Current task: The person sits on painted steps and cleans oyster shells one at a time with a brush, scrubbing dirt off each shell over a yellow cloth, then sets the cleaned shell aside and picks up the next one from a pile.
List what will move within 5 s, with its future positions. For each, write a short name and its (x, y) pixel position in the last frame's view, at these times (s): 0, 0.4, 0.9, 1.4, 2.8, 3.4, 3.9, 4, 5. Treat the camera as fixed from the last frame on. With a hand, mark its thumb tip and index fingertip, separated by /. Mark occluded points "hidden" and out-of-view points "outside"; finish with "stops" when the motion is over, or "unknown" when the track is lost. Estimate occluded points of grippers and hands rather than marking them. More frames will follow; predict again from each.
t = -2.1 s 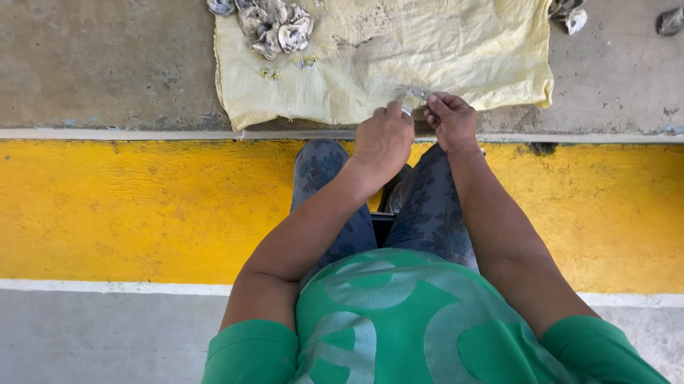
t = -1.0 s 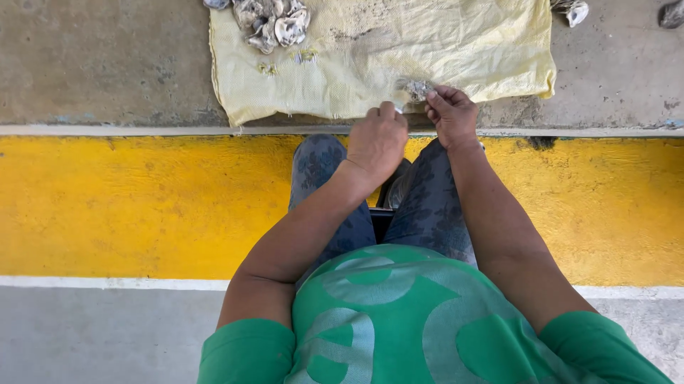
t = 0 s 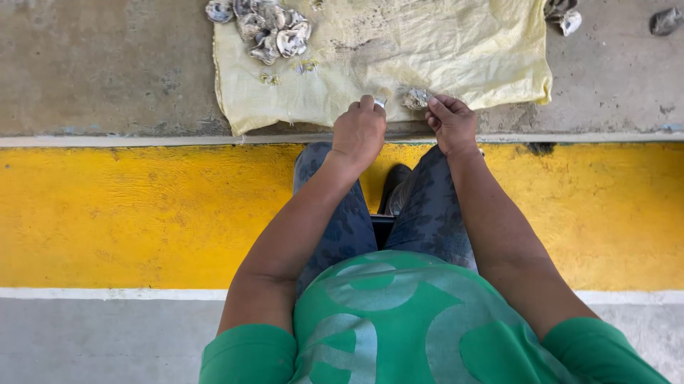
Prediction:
white-handled paintbrush: (381, 102) (387, 104) (404, 109) (381, 106) (384, 108) (348, 83) (399, 78) (385, 90) (384, 104)
oyster shell: (416, 98) (415, 96) (417, 92) (418, 97) (406, 92) (407, 81) (407, 69) (407, 65) (407, 108)
left hand: (375, 124)/(373, 116) (383, 123)/(381, 115) (400, 130)/(396, 122) (380, 125)/(376, 117) (375, 122)/(374, 120) (341, 97)/(341, 87) (384, 93)/(383, 84) (379, 106)/(376, 95) (380, 113)/(374, 112)
right hand: (433, 100)/(434, 98) (433, 97)/(433, 96) (432, 95)/(433, 92) (435, 97)/(435, 96) (422, 88)/(421, 84) (340, 27)/(353, 28) (413, 48)/(421, 60) (418, 73)/(423, 62) (412, 113)/(416, 106)

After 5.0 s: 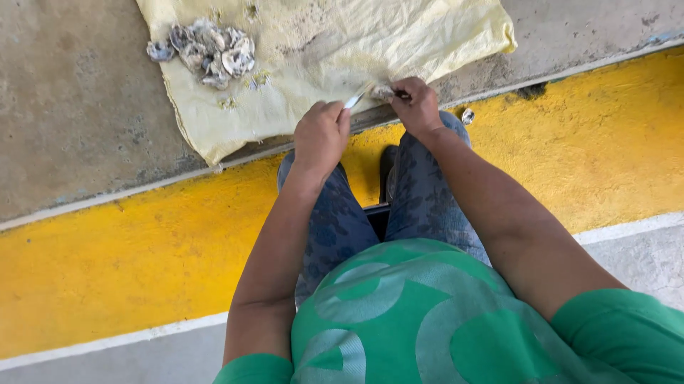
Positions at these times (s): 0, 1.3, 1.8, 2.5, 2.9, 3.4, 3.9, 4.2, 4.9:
white-handled paintbrush: (354, 100) (343, 96) (369, 100) (373, 105) (363, 103) (353, 104) (375, 98) (357, 98) (332, 94)
oyster shell: (384, 93) (388, 81) (390, 79) (392, 77) (393, 78) (393, 84) (393, 76) stops
left hand: (351, 110)/(346, 111) (349, 111)/(344, 110) (360, 114)/(353, 111) (359, 122)/(359, 112) (358, 120)/(356, 111) (356, 121)/(353, 115) (365, 121)/(364, 113) (352, 118)/(352, 111) (335, 107)/(331, 111)
right hand: (391, 96)/(393, 88) (401, 81)/(399, 76) (403, 80)/(401, 74) (408, 71)/(405, 70) (407, 70)/(404, 71) (408, 72)/(405, 74) (408, 73)/(404, 74) (408, 78)/(405, 77) (405, 83)/(400, 72)

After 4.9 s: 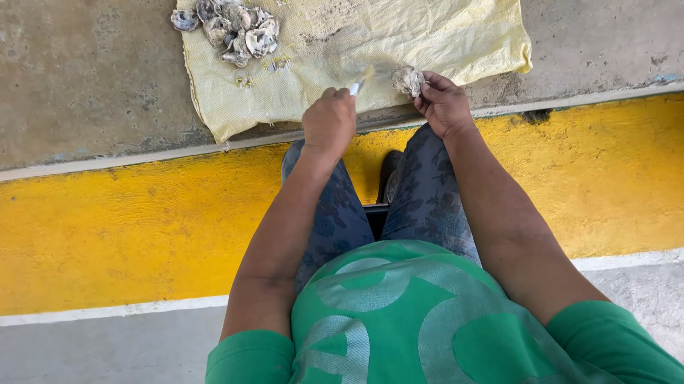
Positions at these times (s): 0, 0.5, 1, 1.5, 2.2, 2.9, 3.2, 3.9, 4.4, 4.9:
white-handled paintbrush: (356, 87) (358, 88) (376, 97) (357, 94) (382, 106) (374, 100) (361, 101) (367, 96) (366, 97) (374, 97)
oyster shell: (408, 82) (406, 83) (402, 93) (400, 87) (396, 91) (405, 90) (399, 93) (402, 88) (397, 94) (400, 95)
left hand: (357, 101)/(352, 104) (355, 101)/(347, 103) (366, 109)/(360, 111) (360, 105)/(355, 107) (376, 118)/(369, 118) (370, 111)/(363, 115) (365, 110)/(359, 112) (362, 110)/(357, 109) (366, 108)/(360, 108) (362, 101)/(357, 104)
right hand: (423, 87)/(420, 76) (421, 92)/(423, 80) (412, 97)/(412, 88) (413, 96)/(411, 86) (410, 91)/(408, 85) (417, 84)/(415, 82) (418, 85)/(416, 84) (413, 91)/(412, 82) (408, 96)/(409, 84) (410, 96)/(411, 87)

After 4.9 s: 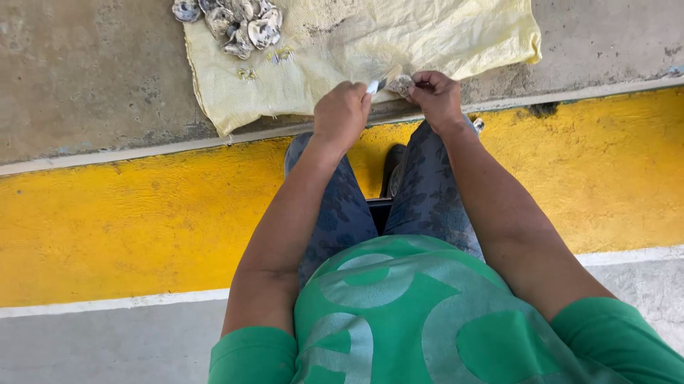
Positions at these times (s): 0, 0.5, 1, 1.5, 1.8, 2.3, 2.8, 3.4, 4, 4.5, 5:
white-handled paintbrush: (374, 86) (355, 98) (362, 98) (368, 105) (353, 90) (379, 108) (364, 90) (380, 100) (357, 85) (356, 76) (371, 84)
oyster shell: (401, 85) (391, 89) (390, 91) (387, 90) (390, 94) (388, 93) (391, 86) (390, 87) (391, 85) (401, 75) (431, 50)
left hand: (362, 91)/(356, 94) (352, 105)/(346, 105) (358, 108)/(350, 110) (363, 117)/(356, 116) (357, 105)/(349, 109) (365, 116)/(361, 117) (359, 110)/(356, 107) (367, 118)/(366, 111) (356, 107)/(354, 101) (352, 97)/(347, 89) (359, 113)/(354, 95)
right hand: (410, 86)/(412, 77) (409, 93)/(412, 79) (398, 104)/(397, 89) (394, 107)/(397, 78) (396, 108)/(399, 77) (396, 108)/(399, 77) (397, 103)/(403, 73) (398, 105)/(402, 75) (398, 102)/(403, 74) (407, 93)/(413, 64) (444, 68)/(452, 33)

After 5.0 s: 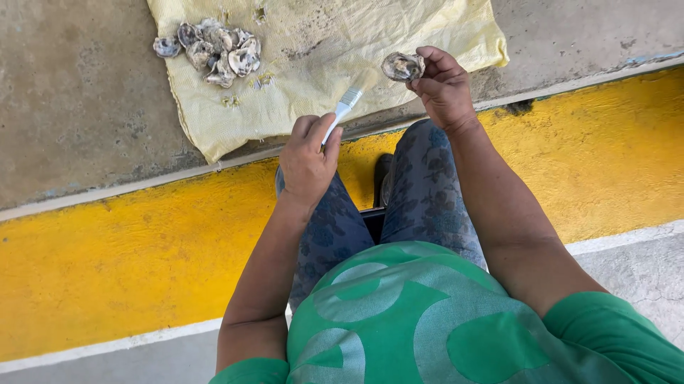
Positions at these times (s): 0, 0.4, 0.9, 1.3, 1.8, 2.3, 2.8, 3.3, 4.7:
white-handled paintbrush: (346, 103) (365, 107) (389, 102) (371, 96) (357, 96) (368, 105) (341, 96) (381, 104) (373, 114)
oyster shell: (402, 67) (409, 68) (407, 67) (408, 72) (407, 57) (394, 59) (400, 65) (401, 62) (405, 54)
left hand: (338, 131)/(332, 115) (358, 133)/(344, 114) (365, 128)/(359, 109) (360, 125)/(358, 107) (355, 136)/(352, 117) (351, 138)/(346, 120) (340, 128)/(336, 112) (359, 136)/(355, 118) (349, 138)/(343, 119)
right hand: (416, 83)/(419, 50) (421, 81)/(424, 56) (421, 87)/(428, 59) (422, 86)/(428, 60) (419, 78)/(422, 53) (417, 79)/(417, 63) (426, 72)/(423, 62) (416, 79)/(424, 56) (426, 72)/(428, 51)

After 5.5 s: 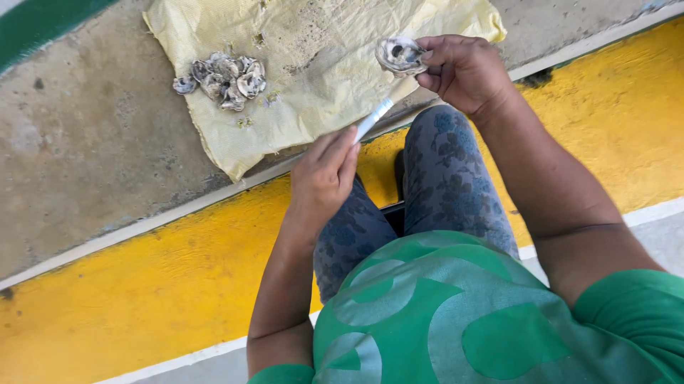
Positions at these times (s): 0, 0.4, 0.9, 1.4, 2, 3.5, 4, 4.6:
white-handled paintbrush: (375, 116) (340, 97) (359, 101) (387, 105) (381, 96) (360, 69) (393, 84) (366, 74)
oyster shell: (401, 55) (407, 62) (405, 54) (413, 61) (419, 56) (426, 39) (428, 39) (439, 38)
left hand: (348, 141)/(343, 124) (335, 130)/(330, 113) (349, 128)/(345, 111) (358, 124)/(354, 106) (357, 123)/(351, 107) (354, 108)/(350, 92) (367, 118)/(361, 97) (350, 119)/(345, 99)
right hand: (432, 58)/(420, 48) (433, 53)/(416, 53) (429, 38)/(413, 44) (419, 41)/(405, 50) (418, 43)/(402, 50) (425, 28)/(400, 38) (425, 31)/(399, 38) (424, 25)/(416, 32)

